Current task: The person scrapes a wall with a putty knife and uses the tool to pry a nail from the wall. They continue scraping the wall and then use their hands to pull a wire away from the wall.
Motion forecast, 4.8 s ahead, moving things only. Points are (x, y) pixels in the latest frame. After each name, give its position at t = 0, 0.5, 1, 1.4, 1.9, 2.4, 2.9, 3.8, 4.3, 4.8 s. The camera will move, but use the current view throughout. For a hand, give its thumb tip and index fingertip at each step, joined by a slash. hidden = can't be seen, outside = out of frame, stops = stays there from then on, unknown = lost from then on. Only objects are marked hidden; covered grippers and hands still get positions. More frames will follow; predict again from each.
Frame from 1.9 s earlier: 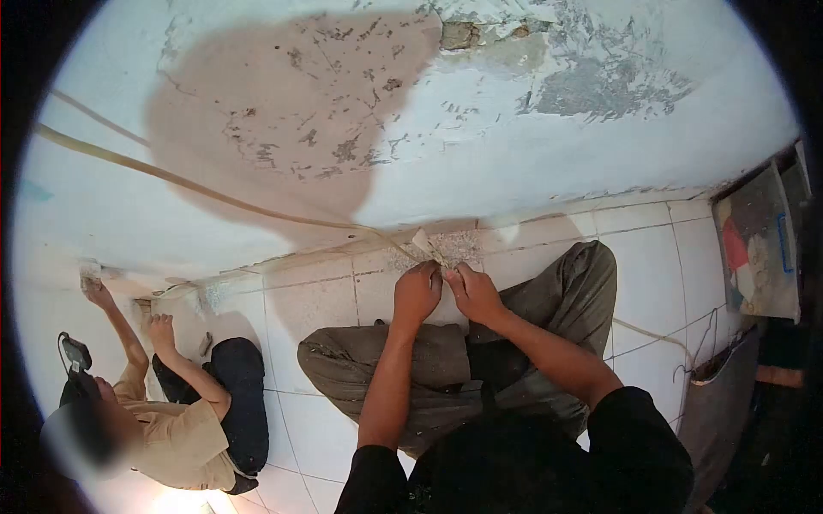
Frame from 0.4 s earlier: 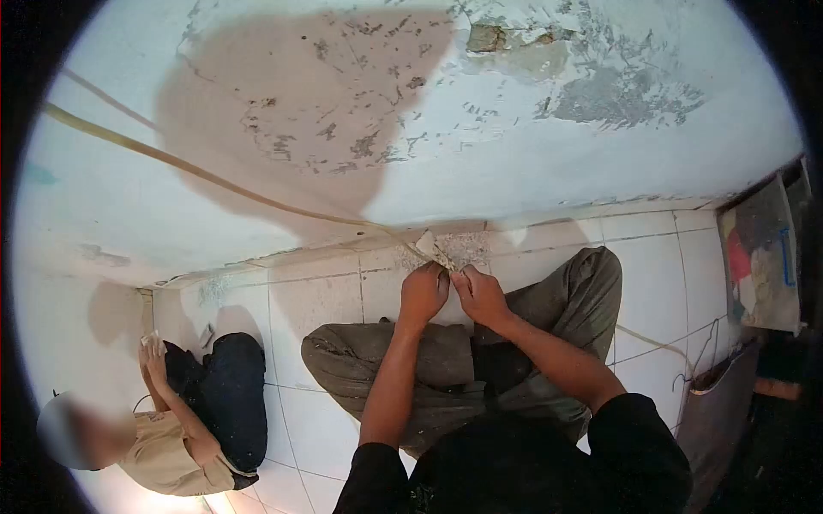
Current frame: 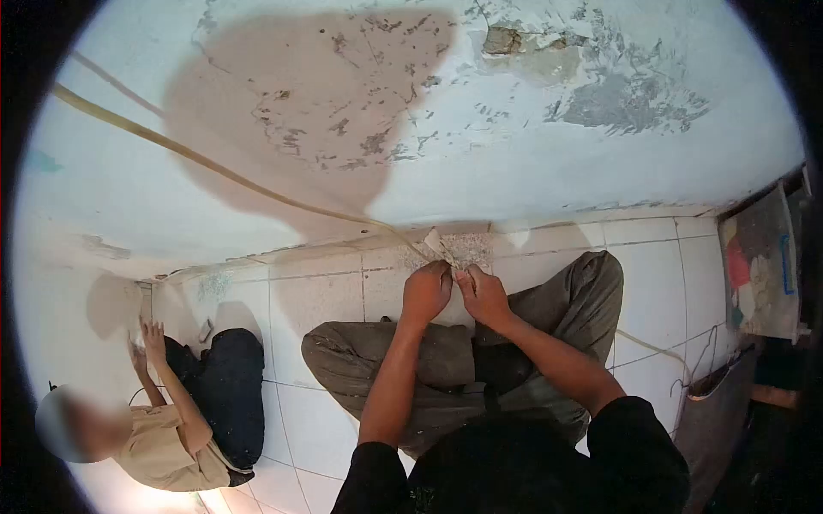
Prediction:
putty knife with wooden handle: (449, 258) (457, 263) (453, 267) (451, 264) (457, 269) (455, 266) (455, 268) (443, 282) (451, 293) (611, 290)
left hand: (447, 273)/(446, 270) (447, 270)/(448, 263) (452, 273)/(437, 250) (449, 271)/(434, 246) (441, 263)/(430, 243) (439, 268)/(431, 249) (439, 269)/(432, 253) (424, 274)/(422, 269) (259, 365)/(250, 359) (312, 315)/(290, 277)
right hand: (459, 273)/(468, 280) (465, 269)/(473, 281) (462, 273)/(472, 283) (461, 275)/(472, 285) (460, 274)/(468, 284) (459, 275)/(464, 287) (460, 277)/(465, 289) (451, 294)/(461, 289) (459, 309)/(471, 305) (593, 343)/(592, 321)

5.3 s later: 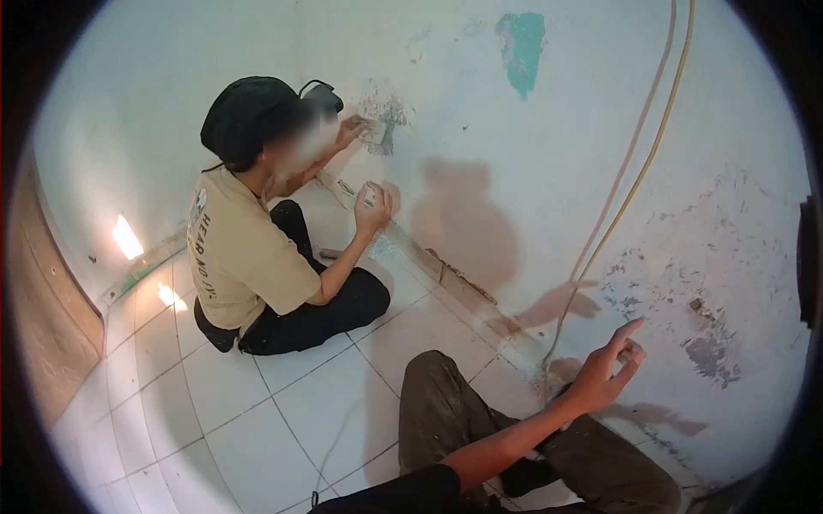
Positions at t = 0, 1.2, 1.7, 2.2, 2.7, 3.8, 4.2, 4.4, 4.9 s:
putty knife with wooden handle: hidden (651, 303) (656, 289) (648, 283) (654, 282) (642, 282) (644, 279) (643, 278) (645, 270)
left hand: (638, 358)/(640, 320) (596, 332)/(608, 315) (646, 288)/(655, 274) (642, 272)/(649, 254) (647, 274)/(656, 253) (636, 257)/(627, 284) (640, 253)/(634, 276) (641, 256)/(632, 279) (641, 245)/(635, 270)

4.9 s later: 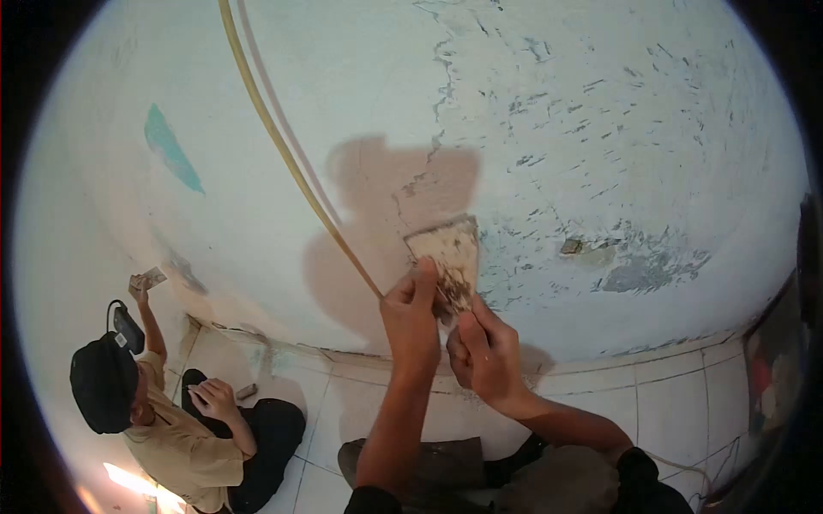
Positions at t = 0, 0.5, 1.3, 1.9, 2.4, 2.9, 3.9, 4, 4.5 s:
putty knife with wooden handle: (454, 281) (464, 292) (467, 286) (492, 350) (539, 357) (555, 367) (545, 340) stops
left hand: (424, 257)/(442, 289) (429, 259)/(445, 292) (434, 259)/(451, 294) (481, 386)/(480, 397) (500, 411)/(497, 410) (494, 408)/(495, 405) (486, 407)/(487, 402) stops
right hand: (470, 312)/(454, 327) (473, 318)/(463, 348) (482, 310)/(468, 335) (494, 384)/(492, 362) (521, 383)/(523, 389) (531, 377)/(523, 391) (538, 366)/(521, 373) stops

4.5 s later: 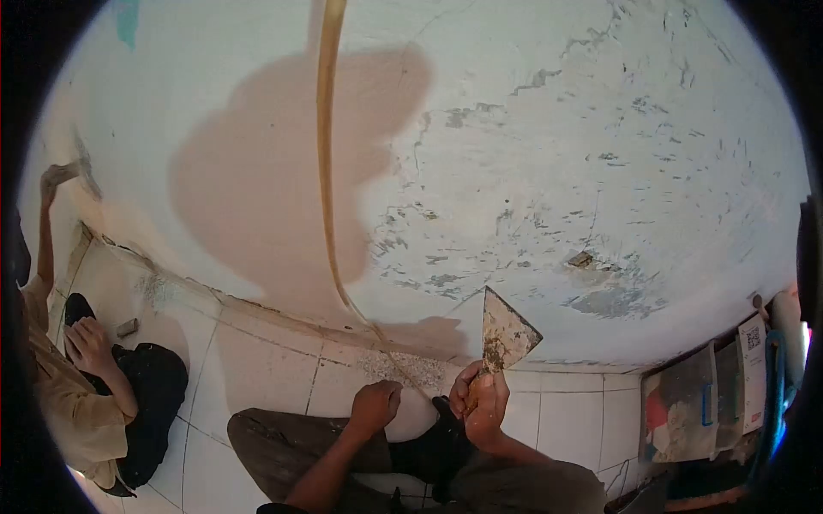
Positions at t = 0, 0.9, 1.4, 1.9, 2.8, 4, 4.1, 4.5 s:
putty knife with wooden handle: (502, 344) (506, 351) (507, 347) (516, 336) (518, 336) (519, 336) (522, 337) (537, 332)
left hand: (398, 393)/(399, 388) (397, 393)/(398, 387) (394, 391)/(396, 386) (386, 383)/(387, 376) (384, 380)/(383, 375) outside outside unknown
right hand: (489, 373)/(466, 375) (481, 379)/(473, 376) (490, 374)/(469, 372) (500, 362)/(477, 367) (501, 361)/(478, 368) (501, 363)/(481, 369) (504, 363)/(482, 367) (526, 351)/(498, 355)

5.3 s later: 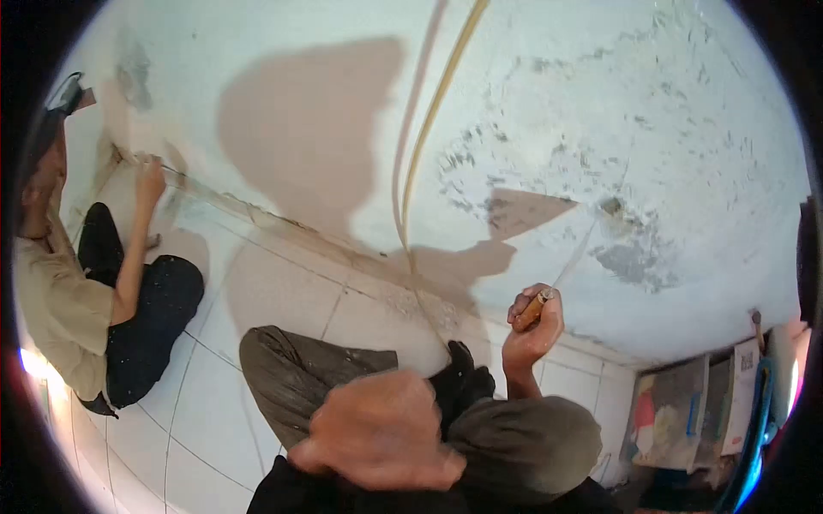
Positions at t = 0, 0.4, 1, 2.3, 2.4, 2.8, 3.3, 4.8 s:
putty knife with wooden handle: (563, 275) (564, 158) (582, 144) (588, 100) (584, 143) (587, 138) (588, 103) (550, 275)
left hand: (452, 458)/(434, 457) (512, 170)/(548, 124) (566, 129)/(582, 103) (574, 105)/(589, 83) (569, 142)/(590, 119) (572, 140)/(591, 110) (549, 94)/(583, 74) (432, 334)/(442, 319)
right hand: (556, 298)/(531, 291) (576, 188)/(551, 170) (591, 173)/(556, 142) (573, 149)/(546, 134) (575, 166)/(557, 149) (593, 169)/(567, 152) (589, 136)/(571, 143) (526, 283)/(507, 280)

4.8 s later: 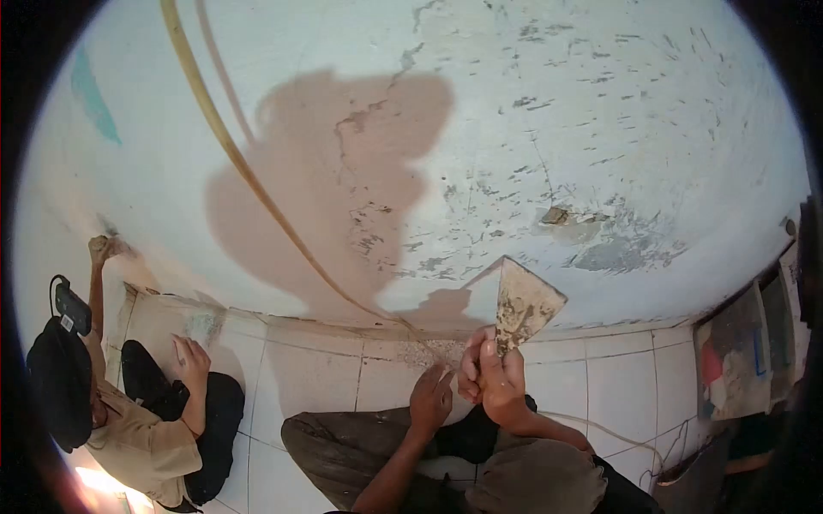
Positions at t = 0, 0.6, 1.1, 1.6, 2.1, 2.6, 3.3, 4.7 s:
putty knife with wooden handle: (517, 320) (528, 309) (517, 296) (474, 324) (462, 330) (465, 329) (488, 322) (475, 320)
right hand: (488, 343)/(471, 342) (519, 320)/(490, 320) (490, 311)/(472, 308) (455, 345)/(447, 344) (450, 345)/(434, 350) (454, 343)/(437, 348) (461, 343)/(450, 338) (469, 358)/(465, 327)

